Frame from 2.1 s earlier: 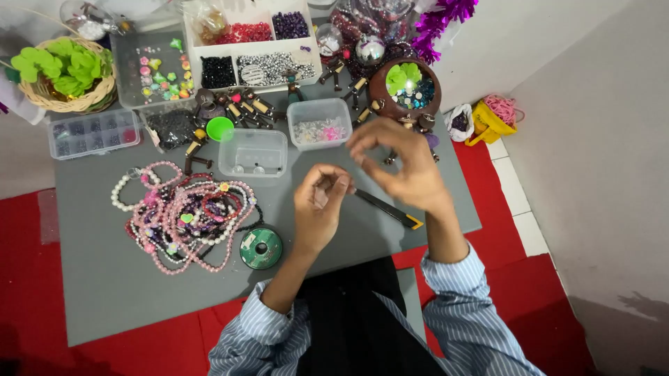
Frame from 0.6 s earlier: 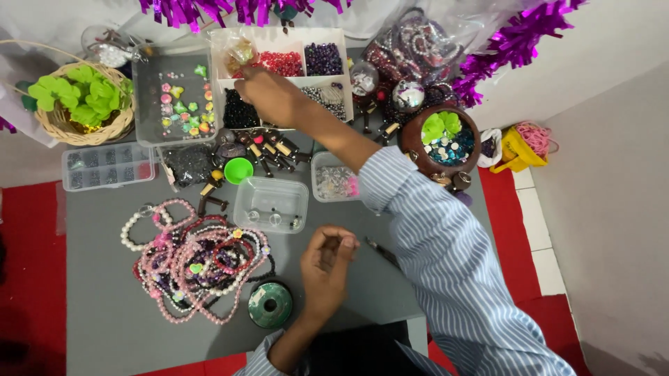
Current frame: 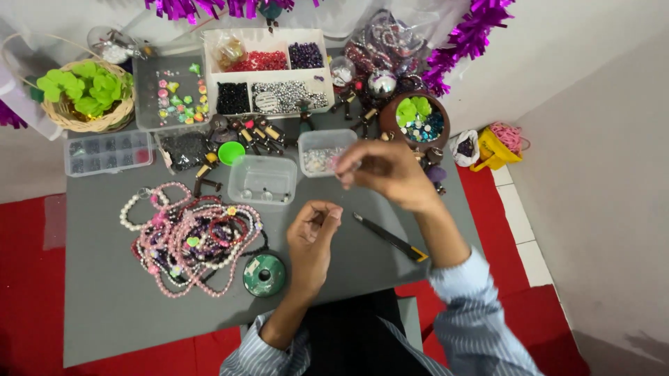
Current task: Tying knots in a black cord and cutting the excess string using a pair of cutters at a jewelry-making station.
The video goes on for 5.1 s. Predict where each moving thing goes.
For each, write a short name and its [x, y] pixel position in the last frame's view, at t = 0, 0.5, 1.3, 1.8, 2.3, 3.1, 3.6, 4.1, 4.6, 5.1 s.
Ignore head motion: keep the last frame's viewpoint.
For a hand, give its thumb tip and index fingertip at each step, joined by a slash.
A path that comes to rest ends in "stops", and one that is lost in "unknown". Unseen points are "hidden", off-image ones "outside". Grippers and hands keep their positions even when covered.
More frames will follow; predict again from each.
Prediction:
small black bead: hidden [365, 211] [366, 221] [367, 224] [367, 225] [365, 230] [360, 238] [367, 235] hidden hidden
left hand: [337, 211]/[339, 212] [357, 226]/[356, 225] [354, 231]/[352, 230] [356, 236]/[353, 235] [356, 236]/[353, 235] [355, 242]/[352, 241] [359, 244]/[358, 244] [361, 234]/[362, 233] [357, 253]/[368, 236] [349, 248]/[351, 236]
right hand: [341, 181]/[336, 171] [367, 213]/[367, 205] [368, 220]/[366, 217] [368, 223]/[368, 220] [369, 224]/[367, 221] [367, 228]/[365, 224] [361, 237]/[366, 232] [367, 230]/[367, 230] [391, 195]/[384, 194] [431, 157]/[427, 154]

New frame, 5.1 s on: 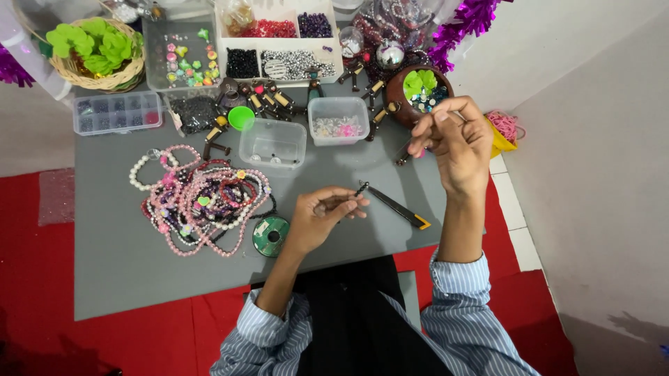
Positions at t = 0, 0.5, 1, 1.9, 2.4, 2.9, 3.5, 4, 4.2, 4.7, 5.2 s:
black beaded cord with blue bead: [360, 191] [362, 195] [369, 199] [369, 193] [367, 174] [354, 193] [345, 195] [339, 194] [344, 189] [354, 207] [353, 200]
left hand: [359, 204]/[361, 194] [360, 206]/[363, 194] [362, 218]/[367, 202] [350, 223]/[363, 206] [347, 216]/[343, 189] [325, 184]/[349, 189] [344, 205]/[337, 179] [338, 196]/[331, 190] [337, 195]/[333, 193] [354, 189]/[354, 167] [359, 174]/[359, 174]
right hand: [442, 113]/[439, 110] [447, 120]/[445, 116] [455, 110]/[453, 106] [456, 108]/[455, 104] [431, 118]/[427, 116] [428, 163]/[423, 163] [445, 198]/[442, 199] [449, 181]/[447, 180] [451, 170]/[449, 171] [372, 170]/[369, 166] [362, 164]/[361, 164]

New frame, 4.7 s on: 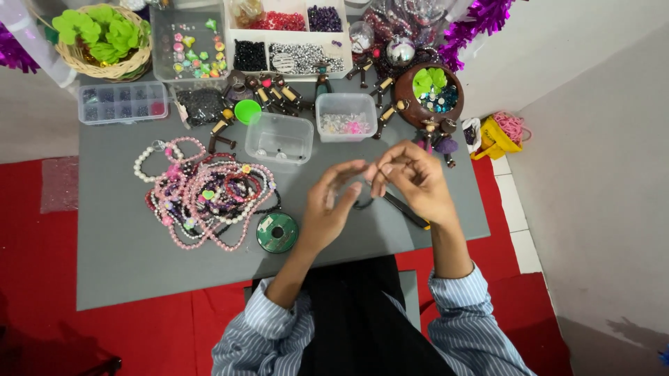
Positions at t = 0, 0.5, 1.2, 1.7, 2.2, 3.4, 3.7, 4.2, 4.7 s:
black beaded cord with blue bead: [362, 204] [360, 197] [355, 196] [354, 192] [354, 190] hidden hidden hidden hidden
small black bead: hidden hidden hidden hidden hidden [385, 171] [386, 183] stops
left hand: [362, 185]/[363, 163] [367, 170]/[367, 170] [354, 150]/[354, 152] [349, 149]/[352, 150] [347, 147]/[349, 148] [375, 179]/[373, 176] [378, 188]/[373, 184] [384, 192]/[379, 187] [385, 192]/[379, 188]
right hand: [382, 167]/[379, 163] [372, 160]/[370, 161] [293, 55]/[298, 62] [271, 49]/[264, 58] [258, 49]/[251, 57] [383, 172]/[383, 163] [387, 179]/[381, 175] [390, 181]/[383, 183] [390, 184]/[382, 186]

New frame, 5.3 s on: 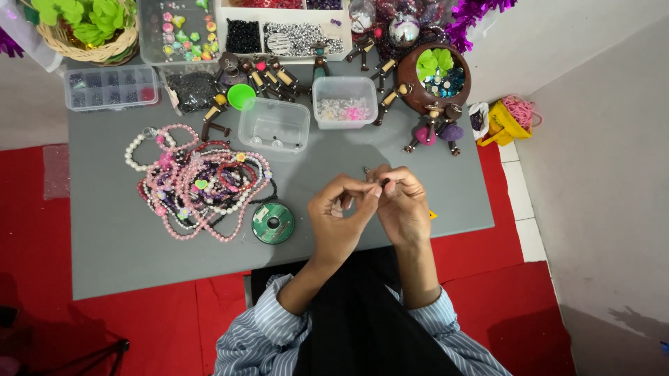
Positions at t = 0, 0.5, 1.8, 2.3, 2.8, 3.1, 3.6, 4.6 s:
small black bead: [385, 182] hidden hidden hidden [400, 166] [398, 170] [391, 176] hidden
left hand: [382, 188]/[376, 184] [386, 191]/[382, 188] [384, 179]/[380, 170] [390, 178]/[386, 171] [387, 177]/[384, 175] [388, 181]/[385, 178] [384, 181]/[382, 180] [383, 192]/[380, 189]
right hand: [385, 179]/[381, 179] [381, 193]/[387, 182] [385, 171]/[385, 173] [391, 167]/[391, 169] [400, 167]/[403, 162] [400, 172]/[401, 165] [390, 175]/[394, 170] [384, 193]/[388, 183]

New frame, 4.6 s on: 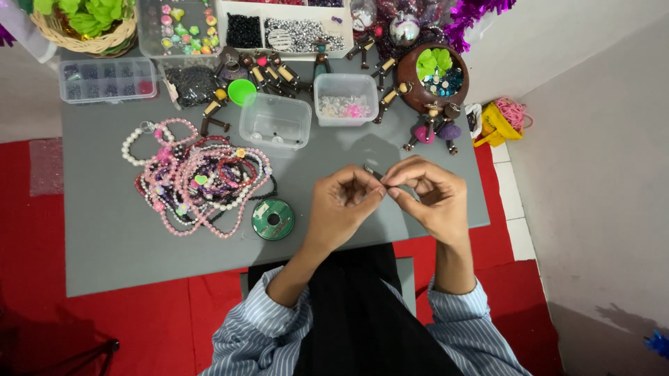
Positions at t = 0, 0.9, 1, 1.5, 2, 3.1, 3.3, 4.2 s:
black beaded cord with blue bead: hidden hidden hidden hidden [344, 187] [334, 167] [336, 175] hidden
left hand: [384, 191]/[381, 188] [390, 182]/[386, 178] [389, 182]/[387, 177] [374, 161]/[372, 153] [353, 144]/[355, 142] [326, 124]/[329, 120] [338, 130]/[340, 127] [380, 173]/[379, 168]
right hand: [384, 192]/[389, 182] [389, 176]/[385, 179] [391, 173]/[386, 177] [378, 142]/[374, 149] [342, 81]/[341, 77] [256, 14]/[244, 24] [279, 3]/[285, 20] [389, 166]/[394, 160]

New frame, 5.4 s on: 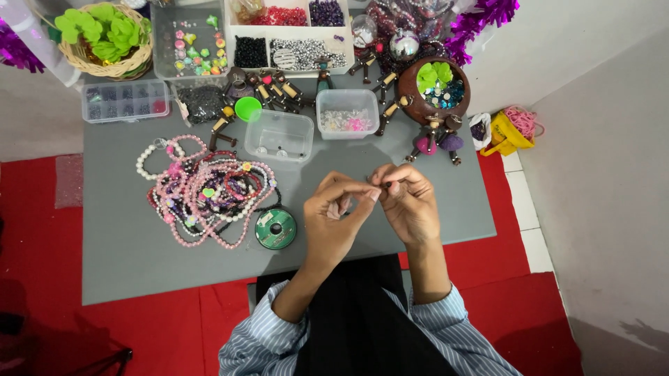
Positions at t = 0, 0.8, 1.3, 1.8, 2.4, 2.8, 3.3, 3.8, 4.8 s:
black beaded cord with blue bead: hidden hidden [346, 214] [346, 215] [347, 200] [339, 200] [335, 189] [335, 178] hidden
left hand: [379, 192]/[377, 188] [378, 189]/[375, 183] [366, 178]/[367, 176] [366, 179]/[365, 175] [365, 171]/[359, 161] [353, 166]/[352, 162] [344, 155]/[347, 159] [337, 147]/[341, 148] [393, 175]/[389, 174]
right hand: [389, 180]/[385, 180] [382, 183]/[379, 184] [377, 164]/[365, 170] [370, 172]/[370, 175] [362, 154]/[359, 160] [336, 117]/[331, 115] [281, 49]/[267, 51] [271, 51]/[267, 53] [413, 158]/[409, 147]

